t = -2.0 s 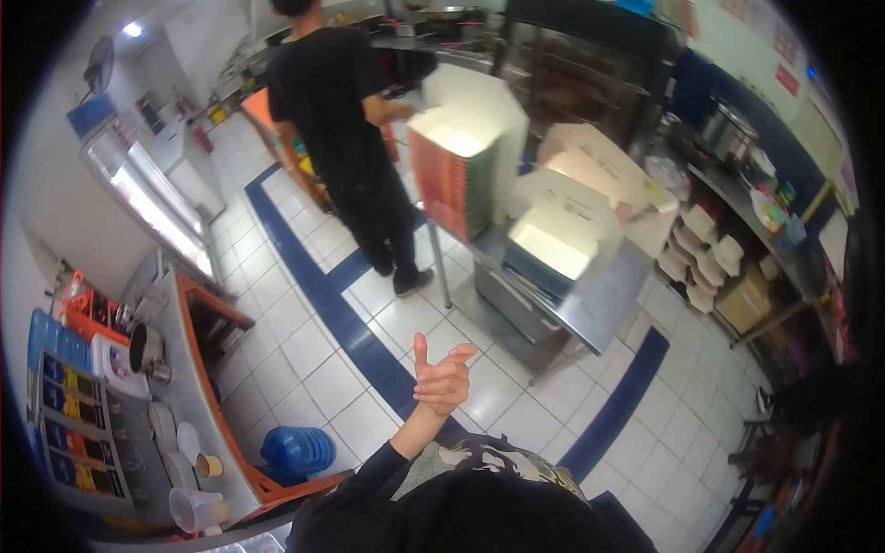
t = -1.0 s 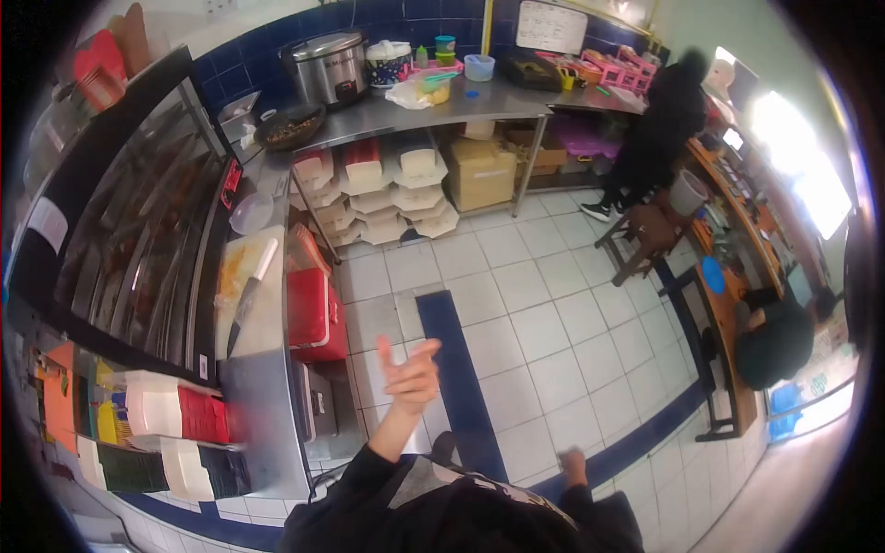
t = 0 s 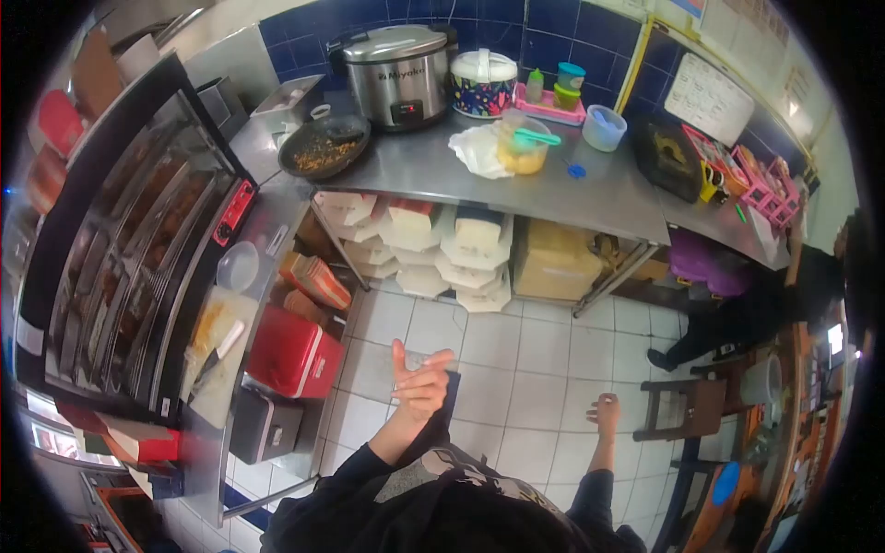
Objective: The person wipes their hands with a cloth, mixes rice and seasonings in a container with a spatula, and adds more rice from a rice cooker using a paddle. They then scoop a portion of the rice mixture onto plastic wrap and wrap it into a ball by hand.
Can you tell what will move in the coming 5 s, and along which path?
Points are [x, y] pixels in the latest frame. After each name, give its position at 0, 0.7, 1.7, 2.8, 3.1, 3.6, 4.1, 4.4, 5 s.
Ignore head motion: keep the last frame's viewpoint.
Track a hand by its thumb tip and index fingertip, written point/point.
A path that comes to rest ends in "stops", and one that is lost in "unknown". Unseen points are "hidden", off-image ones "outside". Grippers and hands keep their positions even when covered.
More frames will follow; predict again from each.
dark red cloth: hidden hidden hidden hidden hidden hidden [44, 289] [44, 289] [36, 344]
left hand: [396, 338]/[425, 361] [423, 148]/[442, 149] outside outside [95, 516]/[92, 502] [62, 416]/[64, 403] [66, 358]/[68, 350] [71, 352]/[74, 344] [66, 341]/[71, 337]
right hand: [598, 397]/[600, 397] [548, 331]/[549, 338] [405, 413]/[423, 402] [110, 483]/[115, 484] [77, 426]/[82, 425] [64, 350]/[68, 351] [64, 302]/[71, 301] [62, 271]/[72, 265] [63, 343]/[65, 340]

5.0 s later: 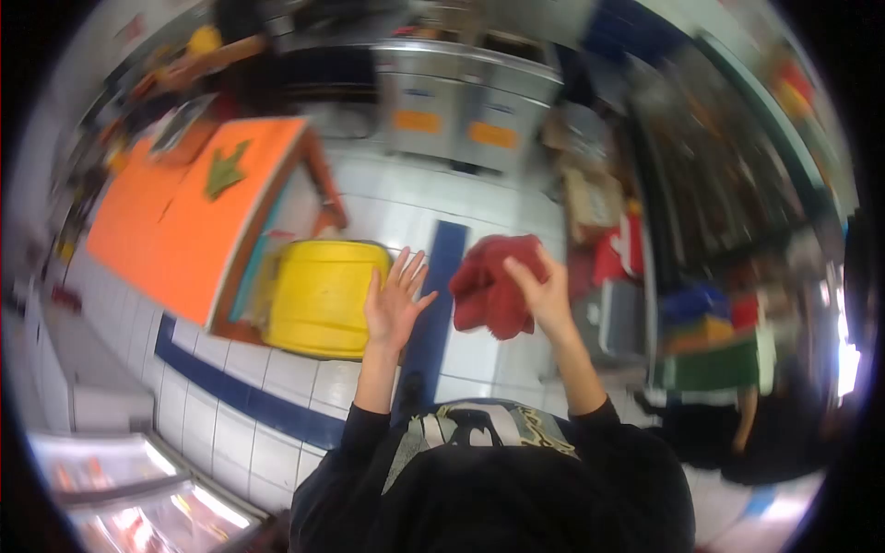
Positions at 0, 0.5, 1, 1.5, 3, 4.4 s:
dark red cloth: [495, 283] [711, 538] [738, 536] [765, 511] [804, 302] [762, 174]
teal plastic spatula: [743, 162] [743, 162] [743, 162] [743, 162] [743, 162] [753, 177]
left hand: [377, 273]/[416, 255] [687, 526]/[681, 521] [732, 519]/[729, 517] [755, 510]/[761, 497] [807, 301]/[806, 294] [760, 182]/[753, 177]
right hand: [501, 264]/[502, 252] [687, 522]/[690, 518] [721, 534]/[722, 531] [758, 510]/[756, 505] [802, 298]/[799, 295] [766, 174]/[764, 171]

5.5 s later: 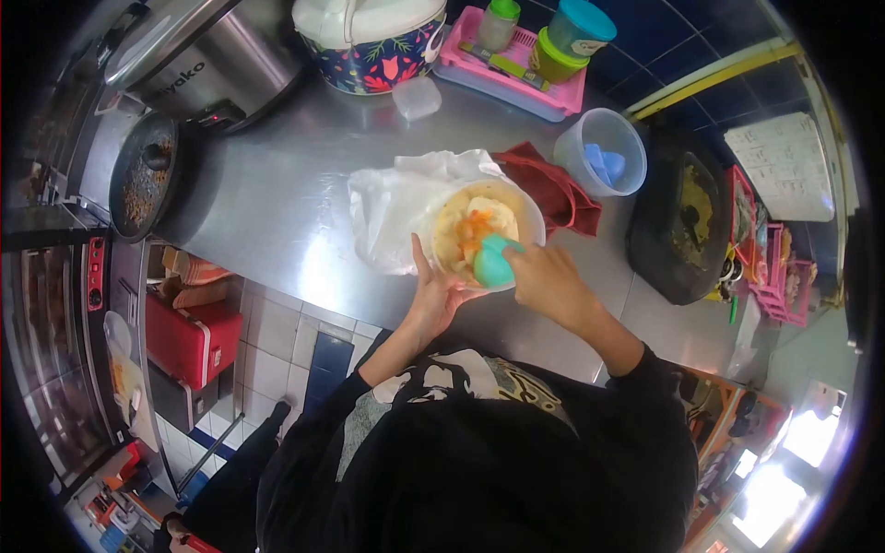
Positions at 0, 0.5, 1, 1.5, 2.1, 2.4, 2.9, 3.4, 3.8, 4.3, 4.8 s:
clear plastic tub of rice mixture: [485, 235] [482, 233] [472, 229] [475, 234] [468, 243] [466, 241] [461, 250] [468, 254] [472, 252] [470, 249] [473, 244]
teal plastic spatula: [496, 259] [486, 213] [484, 255] [476, 236] [461, 234] [444, 259] [464, 238] [459, 285] [458, 285] [470, 269] [455, 261]
right hand: [517, 274]/[513, 260] [505, 231]/[504, 215] [520, 251]/[507, 236] [511, 246]/[513, 231] [494, 219]/[499, 216] [487, 236]/[487, 229] [502, 228]/[502, 217] [499, 247]/[493, 233] [491, 251]/[493, 242] [498, 245]/[500, 237] [483, 227]/[483, 224]

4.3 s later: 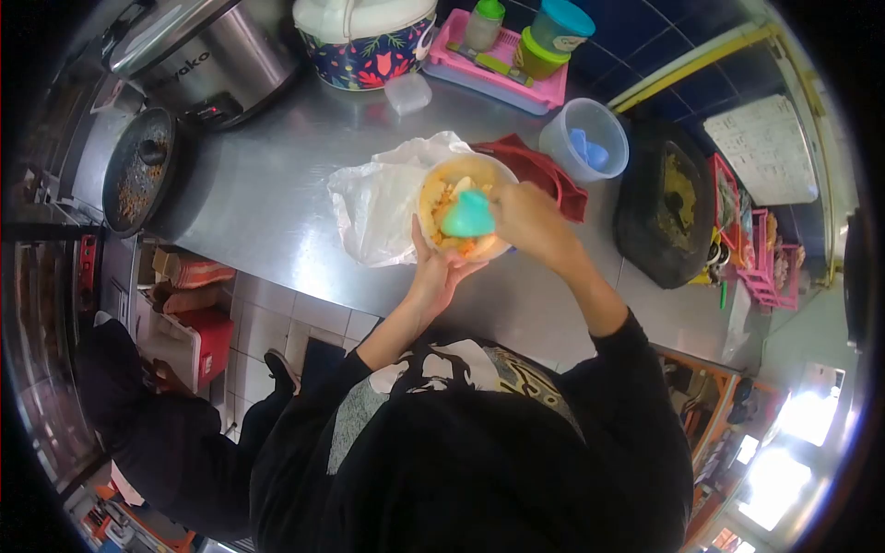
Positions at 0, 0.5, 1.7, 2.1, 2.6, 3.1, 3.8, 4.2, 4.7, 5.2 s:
teal plastic spatula: [470, 214] [454, 216] [469, 230] [467, 217] [471, 205] [455, 217] [475, 228] [468, 184] [457, 196] [439, 190]
right hand: [490, 220]/[492, 213] [475, 204]/[475, 202] [487, 225]/[490, 222] [494, 207]/[497, 202] [491, 203]/[490, 200] [479, 207]/[481, 202] [500, 224]/[496, 217] [490, 196]/[490, 189] [478, 178]/[480, 178] [463, 187]/[461, 179]

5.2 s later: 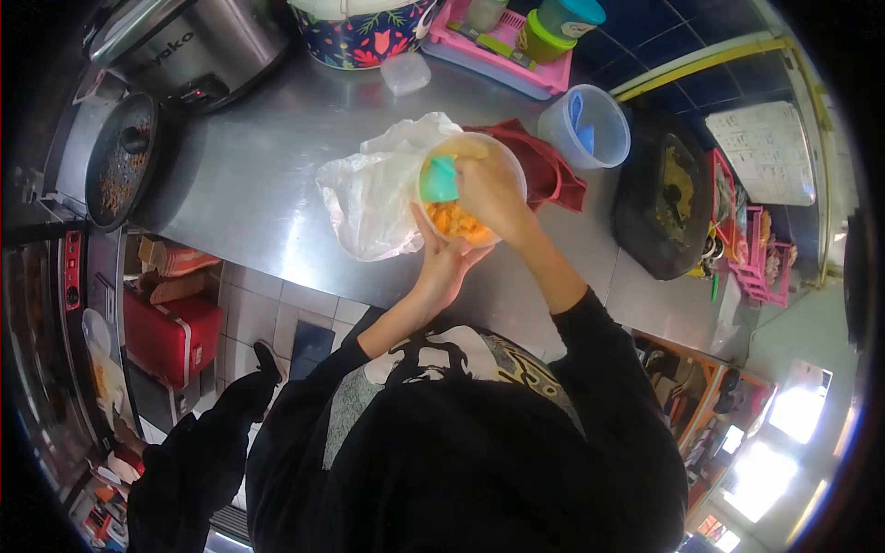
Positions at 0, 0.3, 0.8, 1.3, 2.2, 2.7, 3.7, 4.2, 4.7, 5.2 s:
teal plastic spatula: [441, 178] [482, 212] [450, 180] [478, 201] [479, 216] stops
white lid of floral rice cooker: [357, 6] [357, 6] [357, 6] [357, 6] outside outside outside stops
left hand: [470, 244]/[418, 205] [468, 242]/[415, 206] [470, 246]/[418, 206] [469, 243]/[417, 205] outside outside outside outside outside outside
right hand: [468, 176]/[465, 168] [502, 206]/[500, 201] [482, 174]/[480, 172] [499, 199]/[501, 197] outside outside outside [409, 6]/outside outside [370, 6]/outside

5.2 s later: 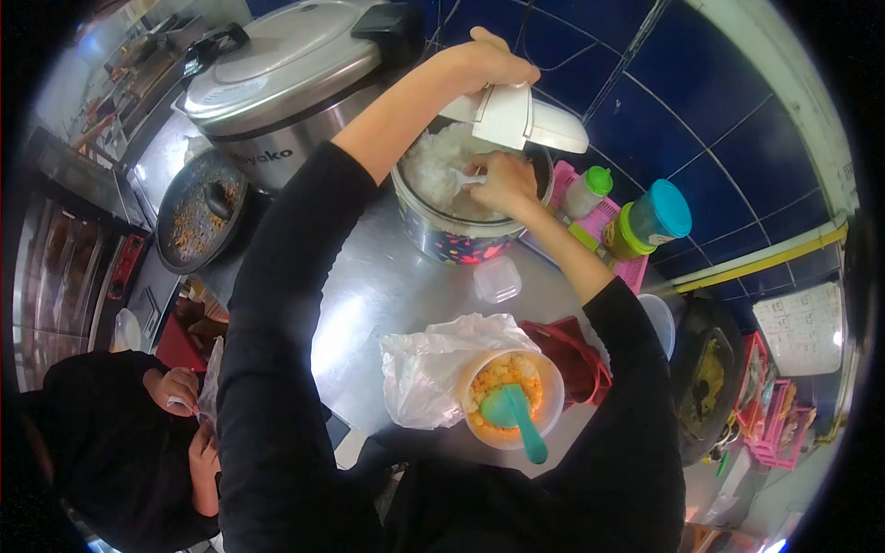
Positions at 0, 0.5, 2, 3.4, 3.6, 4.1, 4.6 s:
teal plastic spatula: [514, 415] [514, 415] [514, 415] [516, 405] [520, 374] [508, 390] [508, 398]
white lid of floral rice cooker: [514, 118] [511, 115] [492, 136] [474, 198] stops
white rice paddle: [466, 180] [513, 179] [540, 390] [531, 207] stops
left hand: [544, 81]/[490, 58] [537, 78]/[485, 49] [508, 104]/[474, 84] [487, 429]/[460, 374] [503, 466]/[464, 401] [520, 450]/[465, 395] [520, 447]/[465, 393]
right hand: [471, 192]/[473, 175] [507, 186]/[514, 168] [567, 419]/[568, 401] [534, 442]/[542, 414] [543, 408]/[548, 392] [535, 392]/[538, 394] [534, 396]/[541, 401]

